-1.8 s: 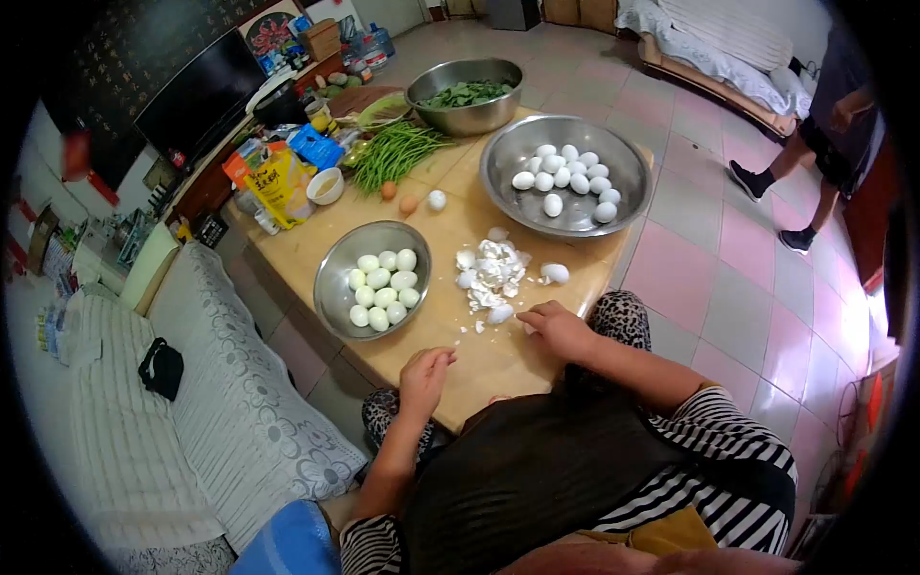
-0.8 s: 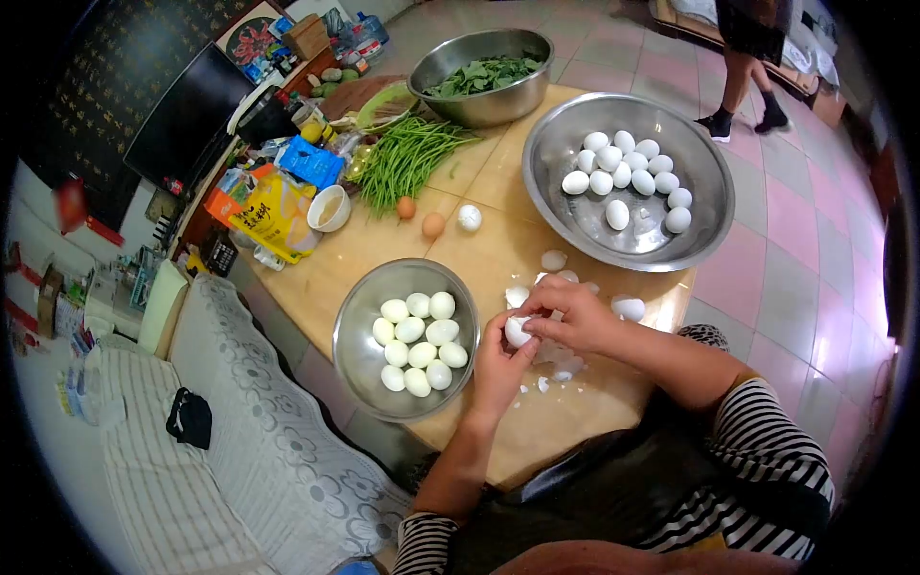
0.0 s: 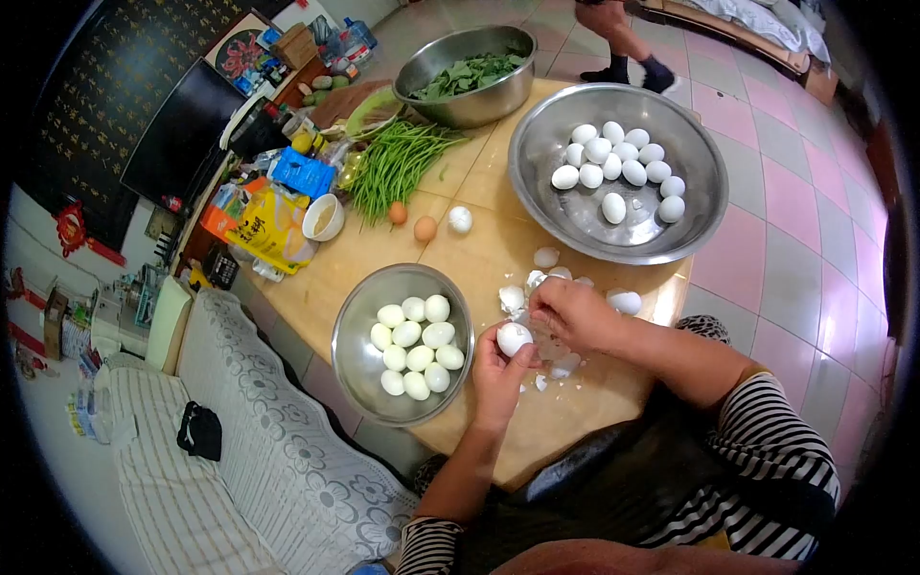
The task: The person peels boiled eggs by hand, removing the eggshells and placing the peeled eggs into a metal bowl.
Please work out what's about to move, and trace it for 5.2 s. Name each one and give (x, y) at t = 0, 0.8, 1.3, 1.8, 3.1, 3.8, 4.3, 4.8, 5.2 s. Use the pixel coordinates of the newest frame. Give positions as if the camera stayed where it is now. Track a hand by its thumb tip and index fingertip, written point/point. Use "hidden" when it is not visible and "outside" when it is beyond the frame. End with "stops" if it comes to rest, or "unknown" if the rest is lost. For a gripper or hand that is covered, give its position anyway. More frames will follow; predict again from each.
right hand: (537, 319)/(539, 311) (528, 334)/(520, 324) (546, 291)/(551, 287) (533, 313)/(525, 295) (540, 333)/(524, 324) (531, 335)/(521, 312) (530, 344)/(513, 323) (535, 323)/(523, 312) (545, 294)/(537, 286)

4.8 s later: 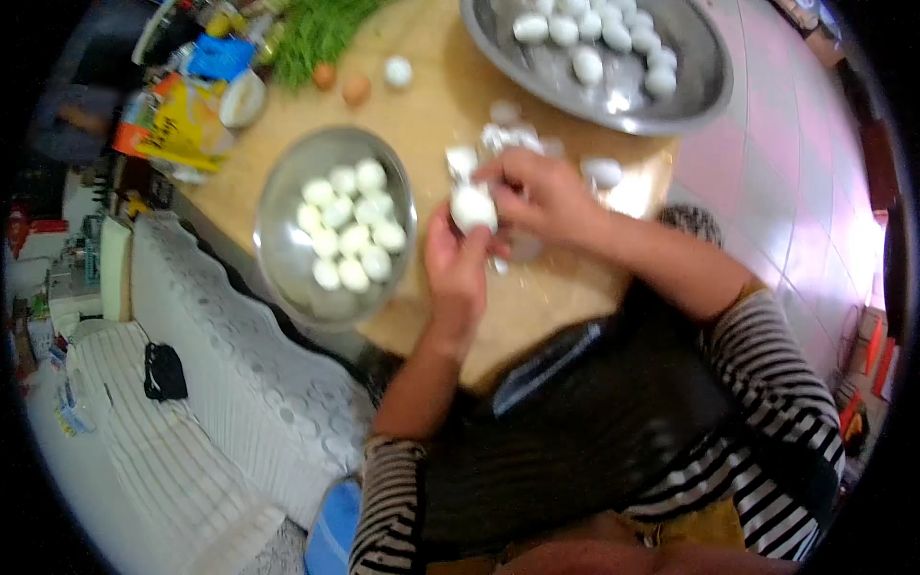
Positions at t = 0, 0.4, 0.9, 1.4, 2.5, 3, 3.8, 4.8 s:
white boiled egg: (473, 210) (470, 205) (470, 199) (467, 210) (468, 208) (486, 210) (297, 191) (297, 191)
left hand: (482, 227)/(470, 195) (472, 222)/(460, 188) (468, 219)/(467, 186) (491, 226)/(470, 196) (451, 216)/(460, 185) (426, 221)/(456, 182) (375, 352)/(368, 316) (406, 376)/(400, 370)
right hand: (495, 192)/(479, 177) (509, 155)/(497, 144) (491, 210)/(470, 175) (492, 211)/(470, 189) (503, 217)/(486, 203) (515, 154)/(505, 129) (510, 152)/(503, 137) (578, 55)/(594, 50)

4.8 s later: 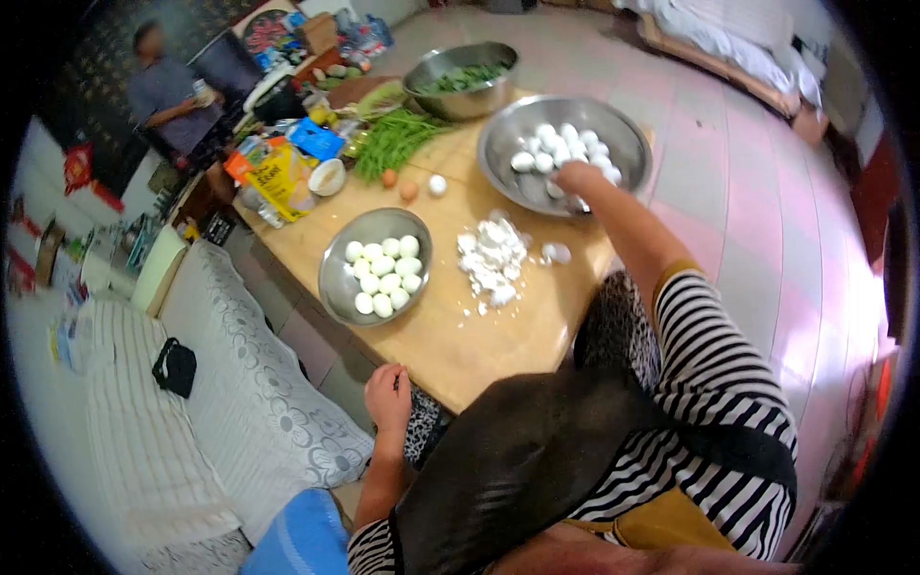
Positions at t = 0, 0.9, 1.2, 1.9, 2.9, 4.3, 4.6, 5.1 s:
white boiled egg: (556, 187) (550, 218) (534, 302) (545, 295) (539, 313) (467, 235) (460, 240) (459, 253)
left hand: (403, 372)/(399, 370) (400, 375)/(396, 371) (401, 375)/(398, 373) (401, 375)/(397, 372) (402, 375)/(400, 372) (482, 254)/(461, 230) (473, 251)/(458, 234) (475, 265)/(456, 244)
right hand: (549, 179)/(563, 176) (556, 219)/(554, 196) (546, 308)/(532, 283) (550, 301)/(554, 274) (547, 323)/(530, 300) (461, 249)/(462, 215) (475, 236)/(475, 222) (471, 253)/(469, 242)

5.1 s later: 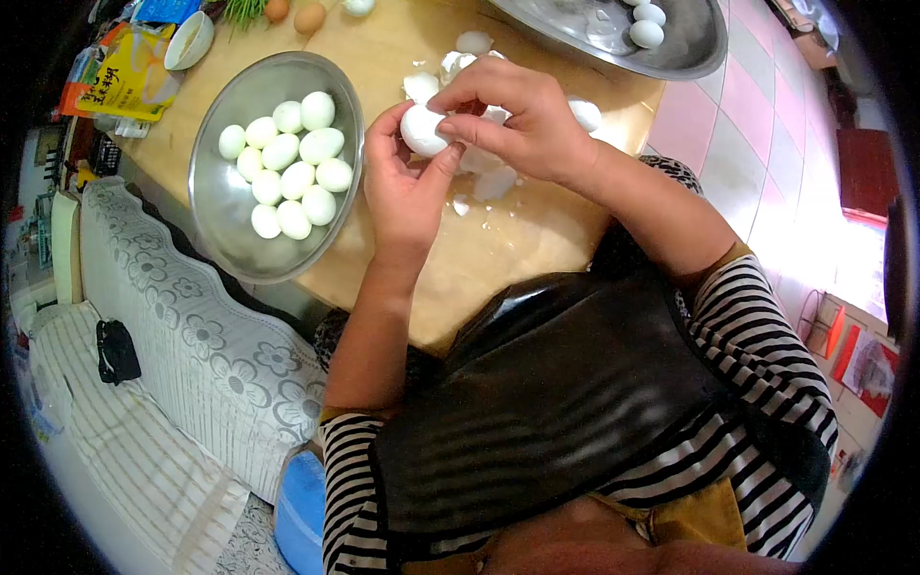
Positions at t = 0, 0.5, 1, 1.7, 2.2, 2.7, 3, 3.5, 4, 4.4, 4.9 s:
white boiled egg: (424, 129) (435, 136) (439, 136) (435, 130) (437, 132) (442, 127) (440, 126) (433, 121) (434, 134) (439, 148) (438, 148)
left hand: (454, 145)/(410, 104) (471, 154)/(423, 108) (462, 151)/(428, 109) (455, 152)/(429, 108) (457, 148)/(429, 113) (442, 144)/(431, 105) (422, 137)/(430, 104) (413, 134)/(424, 106) (451, 153)/(431, 111) (480, 162)/(436, 113) (476, 159)/(437, 115)
right hand: (451, 129)/(444, 106) (455, 122)/(456, 110) (471, 90)/(473, 76) (452, 135)/(432, 103) (459, 119)/(438, 99) (484, 63)/(483, 51) (480, 78)/(482, 66) (492, 76)/(462, 56) (455, 133)/(432, 104) (477, 119)/(441, 99) (454, 158)/(430, 120)

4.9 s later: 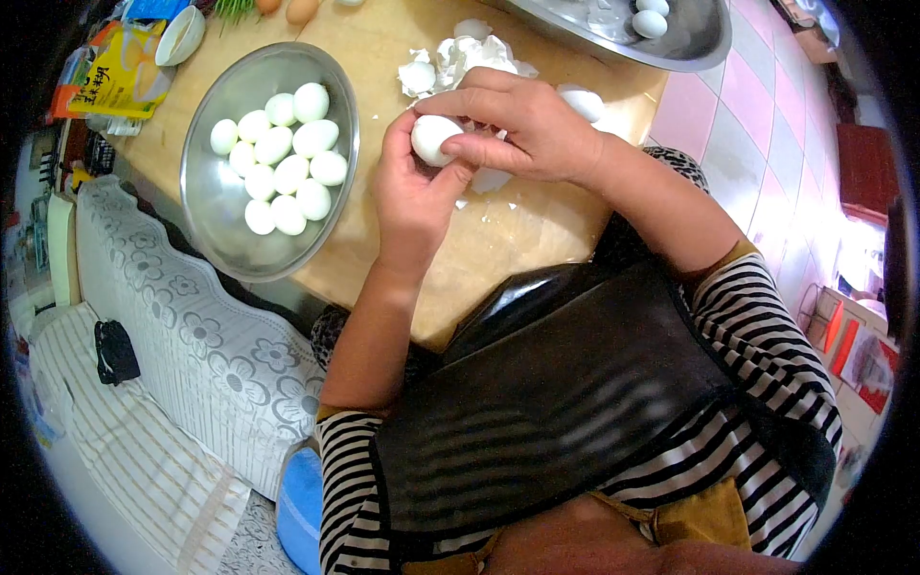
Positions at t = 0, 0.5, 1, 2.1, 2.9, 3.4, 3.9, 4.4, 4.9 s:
white boiled egg: (436, 139) (441, 134) (421, 119) (471, 67) (432, 124) (432, 137) (436, 129) (440, 129) (416, 115)
left hand: (475, 150)/(434, 105) (469, 149)/(439, 105) (430, 135)/(419, 93) (442, 149)/(437, 127) (417, 127)/(432, 106) (434, 130)/(433, 104) (438, 133)/(432, 100) (443, 144)/(430, 98) (385, 127)/(422, 93)
right hand: (453, 149)/(427, 111) (463, 106)/(450, 94) (486, 52)/(473, 28) (473, 101)/(473, 44) (457, 147)/(435, 94) (461, 135)/(434, 108) (465, 113)/(438, 101) (476, 104)/(451, 91) (483, 65)/(474, 31)

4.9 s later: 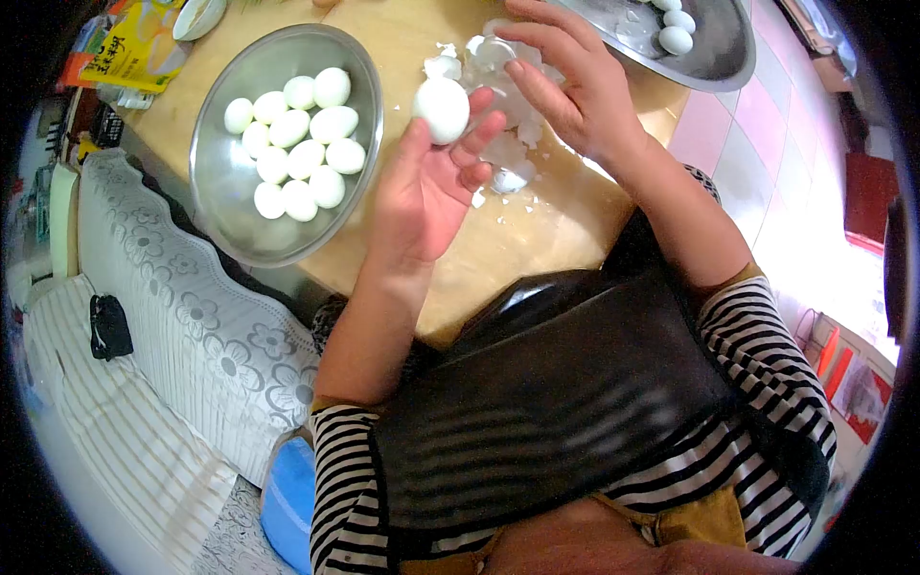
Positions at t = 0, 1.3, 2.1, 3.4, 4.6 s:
white boiled egg: (440, 109) (342, 116) stops
white boiled egg: (676, 40) (676, 40) (674, 40) (586, 176) (533, 204)
left hand: (414, 119)/(452, 88) (499, 165)/(483, 107) (498, 167)/(505, 145) (488, 172)/(493, 154) (499, 187)/(502, 170)
right hand: (519, 66)/(513, 31) (517, 89)/(474, 61) (668, 25)/(682, 22) (590, 200)/(571, 171) (565, 243)/(532, 216)

